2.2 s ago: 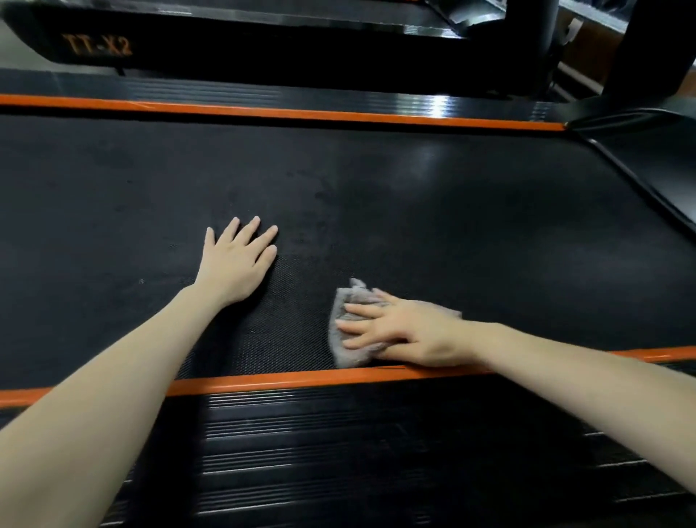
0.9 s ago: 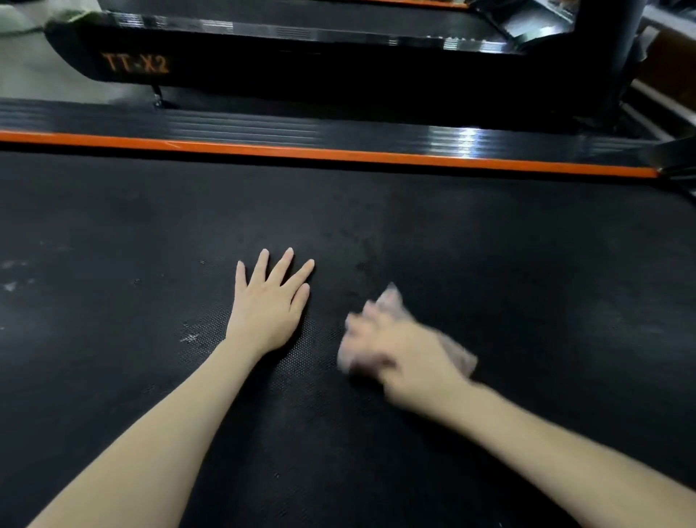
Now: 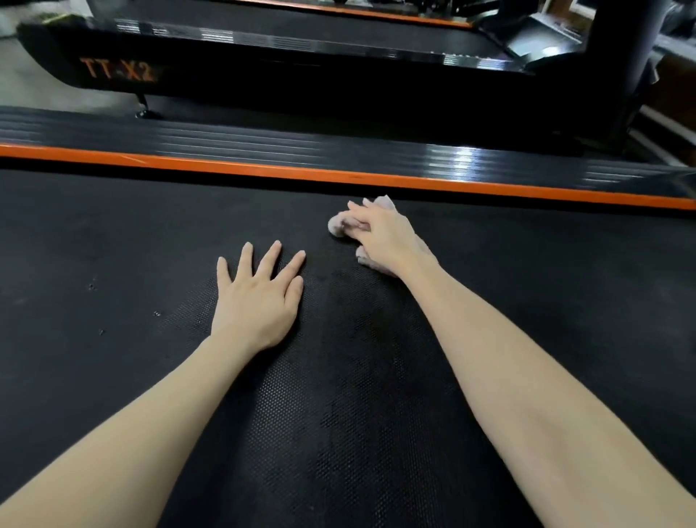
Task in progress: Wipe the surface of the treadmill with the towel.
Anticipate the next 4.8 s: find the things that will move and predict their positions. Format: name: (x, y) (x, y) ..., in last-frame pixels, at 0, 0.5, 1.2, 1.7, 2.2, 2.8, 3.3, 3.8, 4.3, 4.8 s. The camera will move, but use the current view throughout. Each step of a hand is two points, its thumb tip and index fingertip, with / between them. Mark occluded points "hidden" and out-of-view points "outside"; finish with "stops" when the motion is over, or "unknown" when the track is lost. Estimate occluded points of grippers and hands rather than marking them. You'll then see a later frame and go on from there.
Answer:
gray towel: (370, 232) (351, 222) (357, 206) (387, 271) (420, 315) (358, 470) outside outside (349, 410) (286, 456)
left hand: (298, 276)/(300, 246) (298, 275)/(300, 245) (297, 276)/(301, 244) (295, 277)/(299, 249) (255, 397)/(260, 351) (250, 409)/(259, 359) (252, 402)/(258, 358) (244, 429)/(255, 372) (185, 430)/(200, 374) (182, 369)/(198, 321)
right hand: (356, 227)/(346, 202) (335, 217)/(318, 203) (347, 208)/(350, 178) (376, 283)/(355, 272) (397, 322)/(377, 287) (344, 500)/(302, 464) outside outside/(536, 504) (374, 447)/(318, 394) (315, 501)/(249, 488)

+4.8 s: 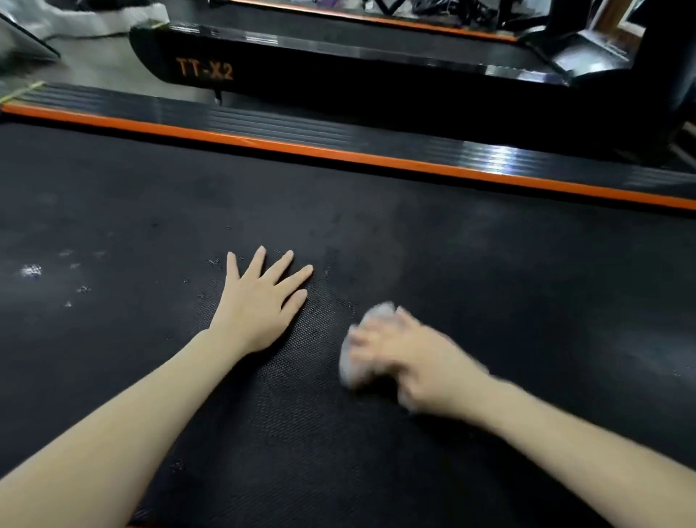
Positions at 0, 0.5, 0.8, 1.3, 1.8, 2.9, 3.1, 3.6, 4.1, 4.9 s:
gray towel: (383, 351) (376, 360) (390, 261) (379, 324) (411, 449) (341, 368) (344, 359) (355, 285) (384, 228) (447, 257)
left hand: (303, 289)/(308, 261) (298, 290)/(304, 262) (298, 289)/(304, 264) (294, 291)/(303, 263) (292, 292)/(302, 263) (288, 289)/(301, 265) (288, 287)/(293, 259) (294, 288)/(297, 256) (294, 284)/(298, 258) (304, 224)/(304, 204)
right hand: (404, 382)/(357, 369) (371, 409)/(323, 386) (373, 268)/(357, 242) (366, 344)/(340, 312) (385, 478)/(357, 457) (319, 402)/(315, 353) (343, 382)/(320, 353) (362, 310)/(331, 292) (375, 235)/(357, 220) (441, 252)/(430, 241)

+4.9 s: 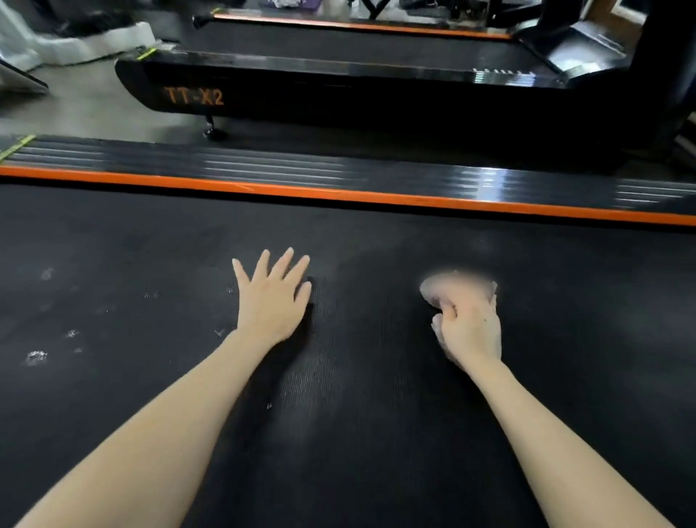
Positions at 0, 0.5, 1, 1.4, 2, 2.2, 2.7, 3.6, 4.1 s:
gray towel: (455, 303) (343, 252) (341, 217) (446, 231) (392, 382) (386, 367) (355, 350) outside outside
left hand: (306, 282)/(305, 257) (308, 280)/(308, 257) (308, 280)/(309, 255) (309, 280)/(309, 256) (303, 302)/(305, 277) (236, 379)/(239, 346) (211, 409)/(218, 370) stops
right hand: (448, 299)/(435, 285) (336, 256)/(324, 248) (335, 227)/(325, 216) (434, 234)/(446, 215) (361, 398)/(351, 365) (365, 378)/(353, 353) (353, 361)/(326, 341) outside outside

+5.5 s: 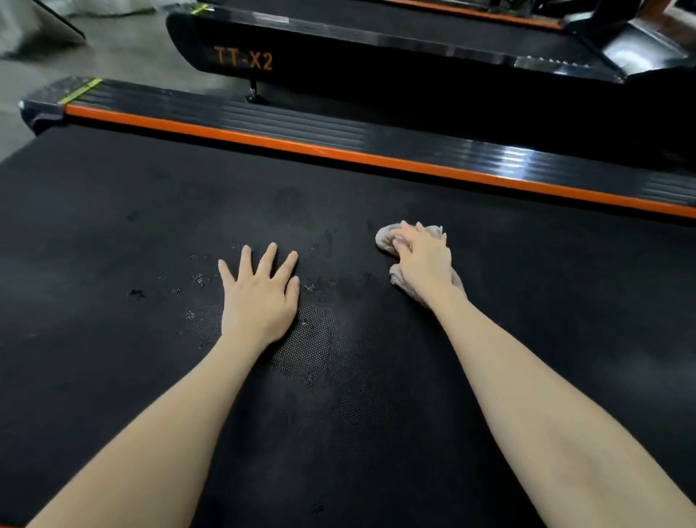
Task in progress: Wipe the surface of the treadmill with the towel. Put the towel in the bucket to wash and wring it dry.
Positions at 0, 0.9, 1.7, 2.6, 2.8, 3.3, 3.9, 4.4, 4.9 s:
gray towel: (411, 256) (372, 219) (392, 191) (348, 386) (352, 503) (396, 521) (149, 459) (19, 377) outside
left hand: (295, 275)/(292, 248) (296, 275)/(292, 249) (295, 276)/(292, 248) (258, 292)/(257, 261) (254, 322)/(259, 294) (347, 483)/(343, 422) (119, 397)/(100, 406) outside outside
right hand: (401, 238)/(396, 225) (363, 203)/(353, 199) (396, 192)/(390, 185) (325, 378)/(302, 358) (340, 527)/(308, 508) (357, 455)/(330, 458) (175, 507)/(179, 382) (65, 314)/(105, 298) outside

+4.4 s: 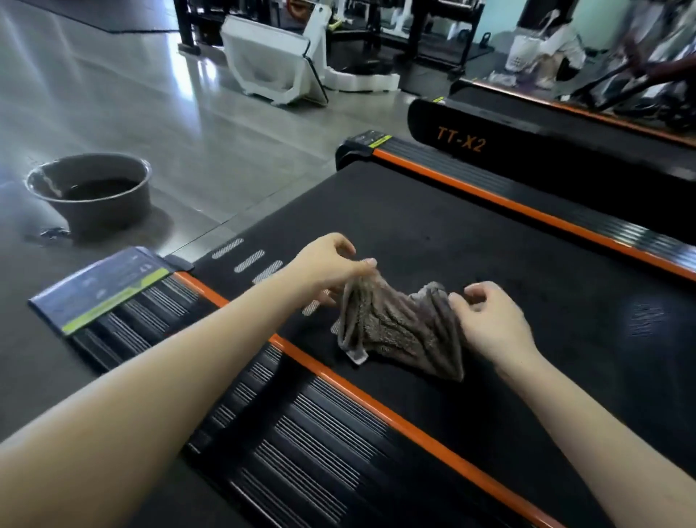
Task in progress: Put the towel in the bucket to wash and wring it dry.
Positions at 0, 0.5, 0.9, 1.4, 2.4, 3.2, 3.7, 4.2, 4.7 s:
gray towel: (400, 324) (366, 315) (276, 238) (17, 142) (24, 149) (67, 188) (104, 207) (103, 202) (88, 194)
left hand: (375, 257)/(357, 256) (306, 213)/(306, 217) (208, 180)/(204, 185) outside (17, 145)/(9, 132) (58, 182)/(74, 173) (60, 173)/(71, 166) (71, 183)/(81, 180) (88, 176)/(95, 185)
right hand: (450, 292)/(459, 290) (365, 347)/(374, 284) (259, 235)/(255, 198) outside (76, 216)/(75, 218) (76, 184)/(75, 166) (98, 217)/(109, 197) (94, 206)/(117, 195) (84, 182)/(83, 191)

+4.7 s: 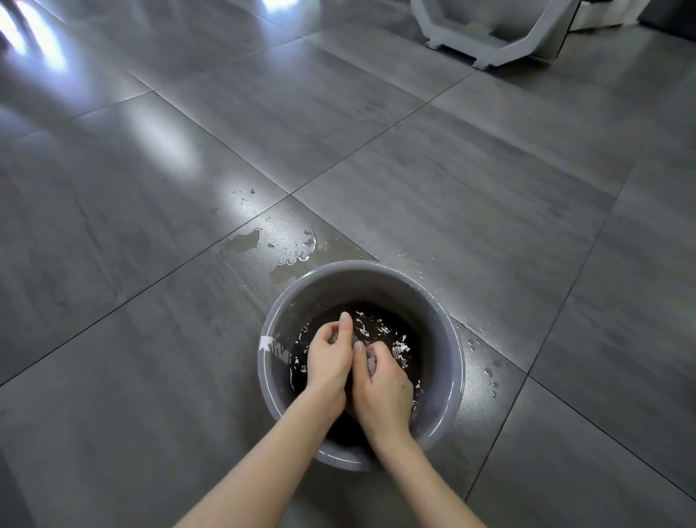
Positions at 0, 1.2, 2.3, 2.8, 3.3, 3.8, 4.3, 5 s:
gray towel: (361, 365) (358, 357) (354, 348) (348, 359) (356, 361) (350, 360) (351, 357) (362, 344)
left hand: (347, 311)/(356, 327) (325, 319)/(324, 320) (331, 301)/(321, 296) (331, 307)/(341, 322) (345, 292)/(362, 308) (344, 308)/(351, 329) (319, 300)/(318, 294) (358, 291)/(359, 296)
right hand: (357, 343)/(362, 369) (347, 349)/(359, 351) (357, 365)/(375, 329) (341, 363)/(352, 333) (361, 329)/(373, 361) (361, 335)/(363, 350) (379, 373)/(384, 342) (358, 376)/(380, 303)

